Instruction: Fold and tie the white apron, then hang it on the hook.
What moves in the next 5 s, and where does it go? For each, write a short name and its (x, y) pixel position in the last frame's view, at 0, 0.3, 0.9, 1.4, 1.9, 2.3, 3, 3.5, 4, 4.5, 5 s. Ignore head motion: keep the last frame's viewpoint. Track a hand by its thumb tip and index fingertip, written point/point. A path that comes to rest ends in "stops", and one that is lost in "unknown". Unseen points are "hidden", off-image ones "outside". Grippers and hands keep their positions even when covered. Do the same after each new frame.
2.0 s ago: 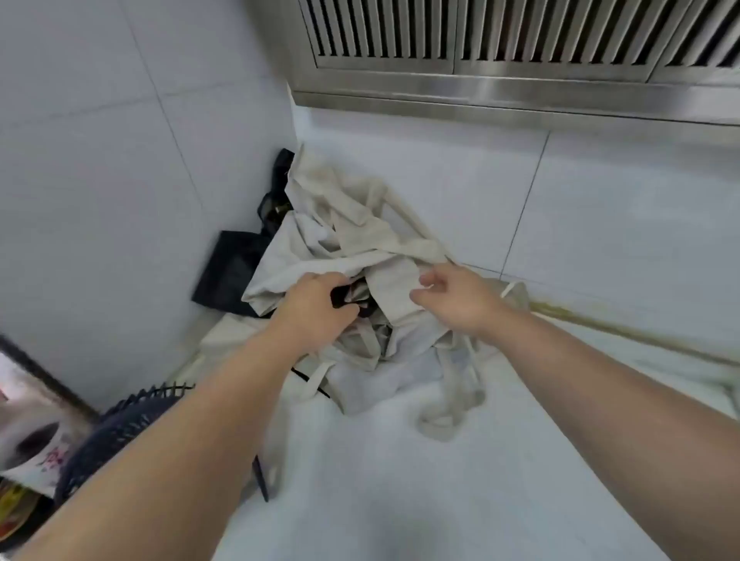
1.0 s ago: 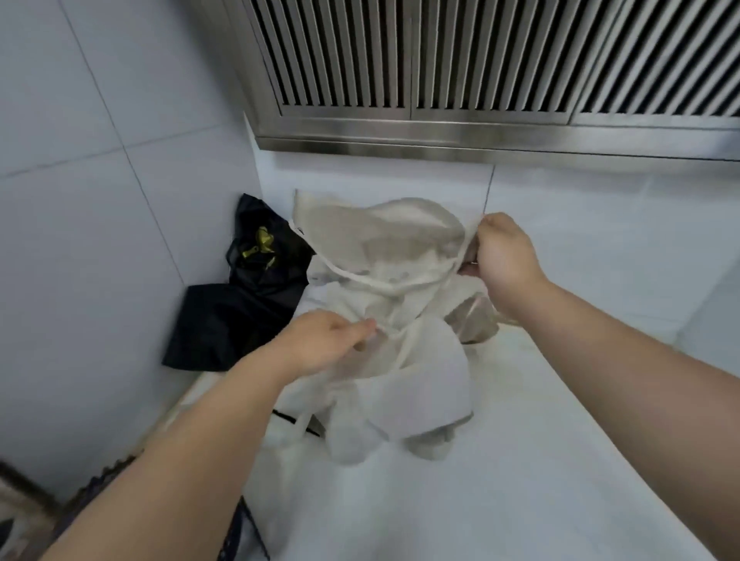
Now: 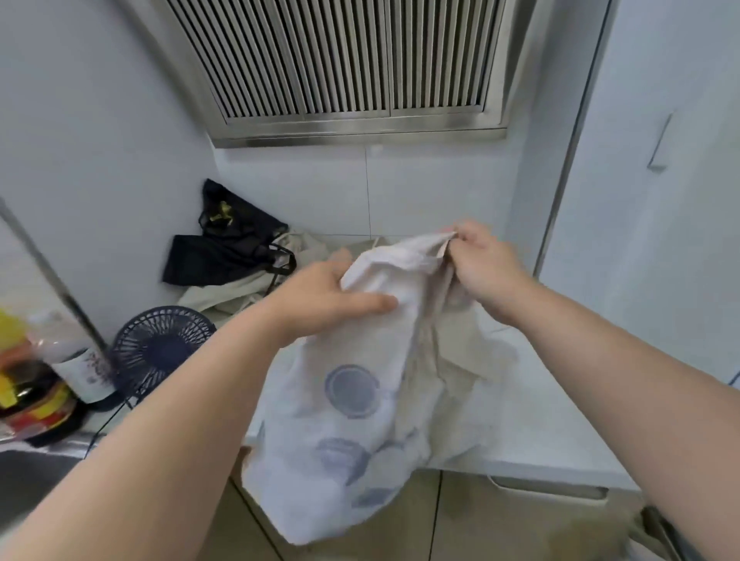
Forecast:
white apron with utensil print: (364, 382) (361, 478) (396, 553) (447, 554) (320, 478) outside outside outside (313, 545) (343, 456) (413, 342)
left hand: (396, 298)/(375, 301) (284, 364)/(242, 384) (306, 530)/(291, 381) outside/(373, 558) (46, 281)/(86, 229) (160, 519)/(217, 492) (230, 459)/(205, 410) (233, 445)/(218, 452) (196, 404)/(215, 410) (249, 298)/(245, 247) (354, 210)/(345, 181)
right hand: (445, 242)/(427, 252) (515, 320)/(505, 325) (425, 385)/(399, 381) (499, 372)/(491, 349) (446, 338)/(437, 345) (399, 390)/(370, 369) (436, 465)/(448, 469) (456, 427)/(480, 479) (462, 375)/(466, 409) (455, 276)/(439, 251) (477, 202)/(469, 186)

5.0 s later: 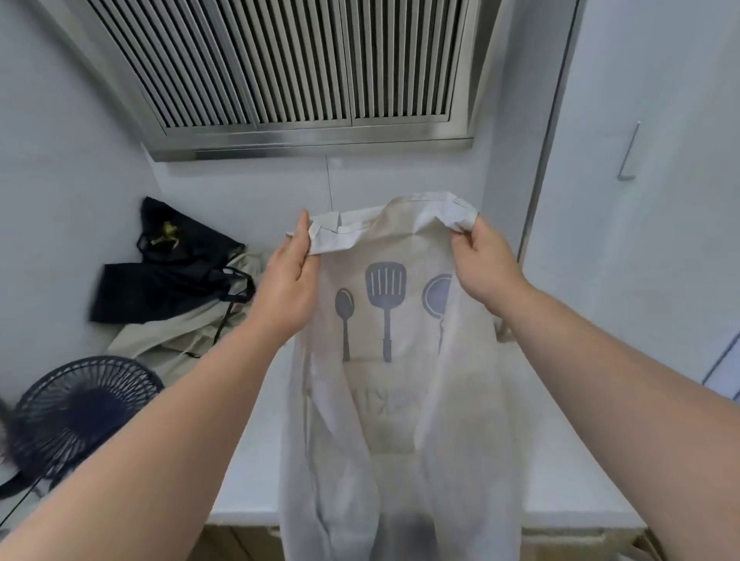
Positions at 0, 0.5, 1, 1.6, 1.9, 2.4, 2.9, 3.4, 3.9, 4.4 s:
white apron with utensil print: (393, 393) (398, 323) (399, 367) (399, 382) (411, 382) (415, 376) (411, 377) (397, 373) (395, 377) (392, 360)
left hand: (314, 239)/(303, 204) (341, 215)/(330, 198) (350, 329)/(340, 326) (368, 345)/(366, 348) (393, 353)/(379, 338) (448, 352)/(440, 353) (428, 348)/(426, 352) (297, 313)/(286, 306) (365, 363)/(372, 355) (381, 338)/(368, 359)
right hand: (457, 226)/(445, 207) (426, 211)/(420, 201) (408, 309)/(414, 302) (423, 362)/(416, 336) (438, 343)/(438, 336) (433, 333)/(429, 348) (432, 343)/(426, 355) (396, 346)/(412, 343) (391, 349)/(398, 345) (372, 318)/(373, 315)

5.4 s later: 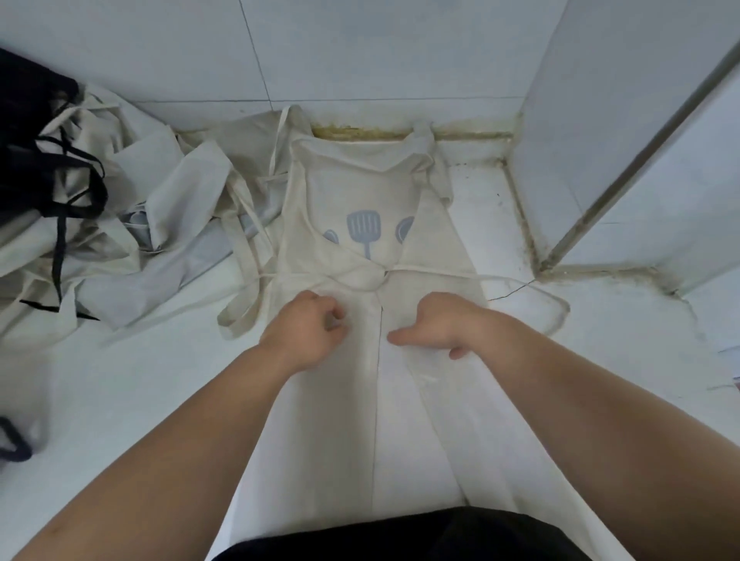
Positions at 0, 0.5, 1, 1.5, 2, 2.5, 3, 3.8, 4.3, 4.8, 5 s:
white apron with utensil print: (382, 341) (381, 345) (391, 363) (378, 390) (376, 408) (384, 420) (369, 457) (379, 436) (385, 431) (401, 430) (403, 425)
left hand: (346, 325)/(341, 312) (390, 381)/(350, 369) (386, 349)/(389, 355) (282, 465)/(286, 423) (284, 536)/(283, 540) outside outside outside/(339, 544) outside/(386, 531) outside/(414, 532) outside/(534, 551)
right hand: (390, 333)/(426, 333) (392, 313)/(406, 335) (411, 363)/(398, 330) (371, 488)/(408, 478) (377, 523)/(415, 523) (402, 505)/(422, 535) (310, 553)/(272, 505) (403, 538)/(431, 552) outside outside/(582, 534) outside

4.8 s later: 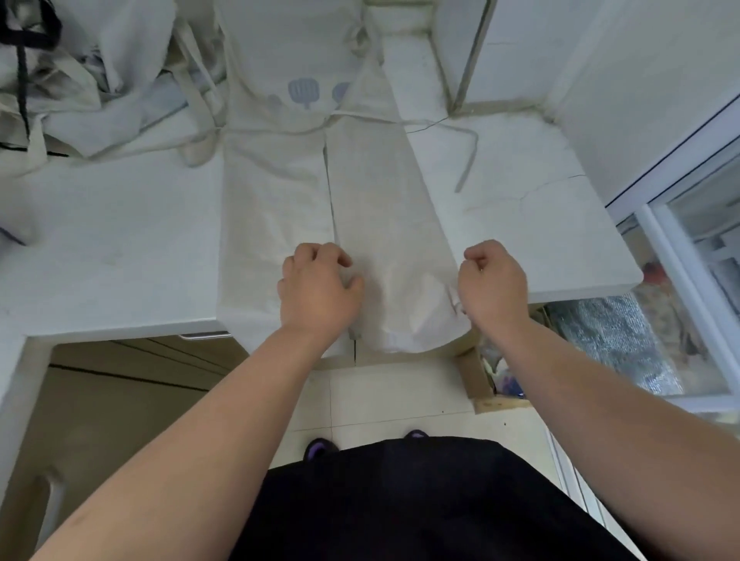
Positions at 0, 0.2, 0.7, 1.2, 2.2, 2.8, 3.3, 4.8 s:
white apron with utensil print: (327, 174) (328, 170) (338, 177) (341, 172) (324, 174) (327, 178) (326, 186) (304, 160)
left hand: (353, 273)/(344, 260) (409, 260)/(427, 257) (436, 270)/(454, 273) (437, 254)/(454, 239) (345, 277)/(342, 282) (329, 280)/(327, 254) (283, 295)/(279, 273) (332, 280)/(318, 292)
right hand: (471, 261)/(463, 251) (469, 302)/(469, 315) (463, 305)/(471, 303) (494, 304)/(488, 315) (398, 324)/(411, 254) (393, 288)/(412, 241) (377, 299)/(381, 252) (339, 288)/(340, 281)

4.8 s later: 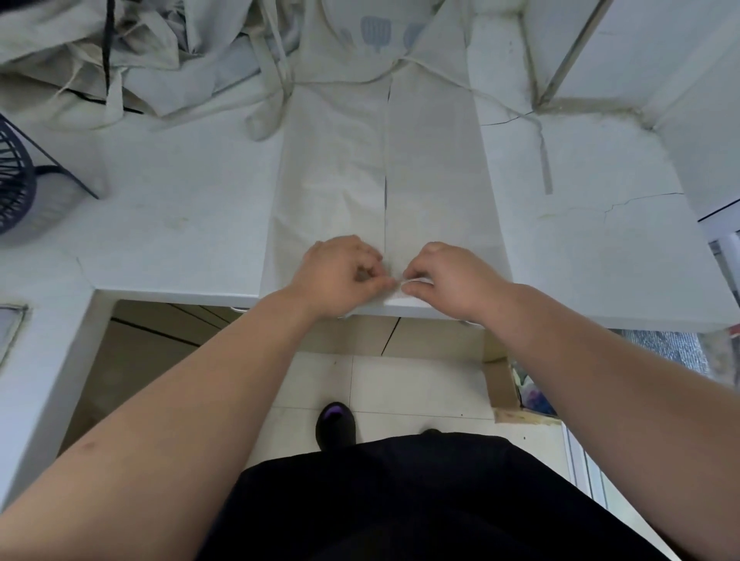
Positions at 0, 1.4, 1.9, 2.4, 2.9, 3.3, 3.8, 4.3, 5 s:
white apron with utensil print: (387, 145) (384, 127) (387, 134) (386, 113) (385, 116) (385, 109) (381, 119) (386, 134) (386, 118)
left hand: (400, 275)/(380, 285) (368, 217)/(359, 172) (380, 126)/(370, 97) (374, 63)/(364, 40) (368, 44)/(364, 46) (371, 46)/(357, 35) (339, 49)/(318, 34) (343, 82)/(306, 81) (323, 28)/(325, 20)
right hand: (401, 283)/(400, 275) (399, 205)/(409, 186) (416, 85)/(415, 84) (408, 36)/(406, 7) (396, 39)/(400, 48) (398, 25)/(405, 18) (388, 54)/(407, 35) (392, 86)/(419, 76) (413, 26)/(419, 22)

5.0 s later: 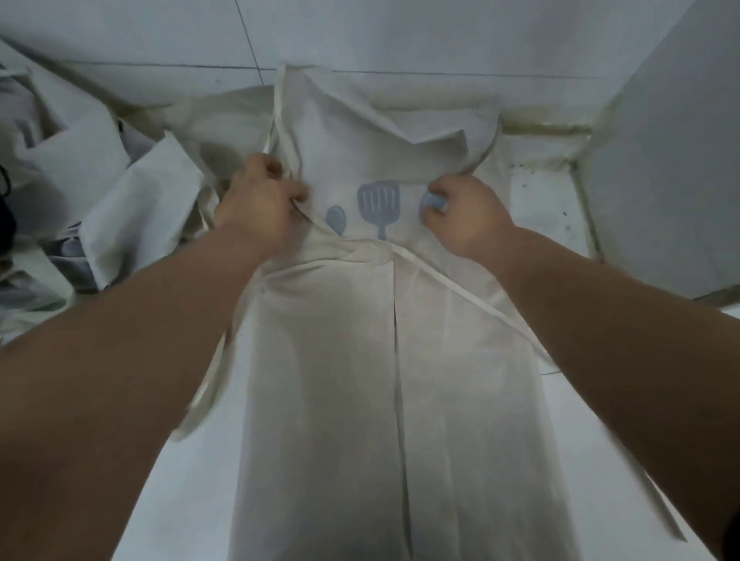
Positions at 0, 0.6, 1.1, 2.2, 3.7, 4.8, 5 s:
white apron with utensil print: (393, 324) (386, 319) (390, 334) (390, 360) (391, 487) outside (394, 535)
left hand: (300, 209)/(303, 190) (310, 169)/(283, 138) (353, 298)/(350, 264) (381, 344)/(364, 358) outside outside outside
right hand: (428, 206)/(434, 187) (408, 224)/(416, 202) (412, 263)/(402, 243) (407, 337)/(418, 358) outside/(550, 527) outside outside

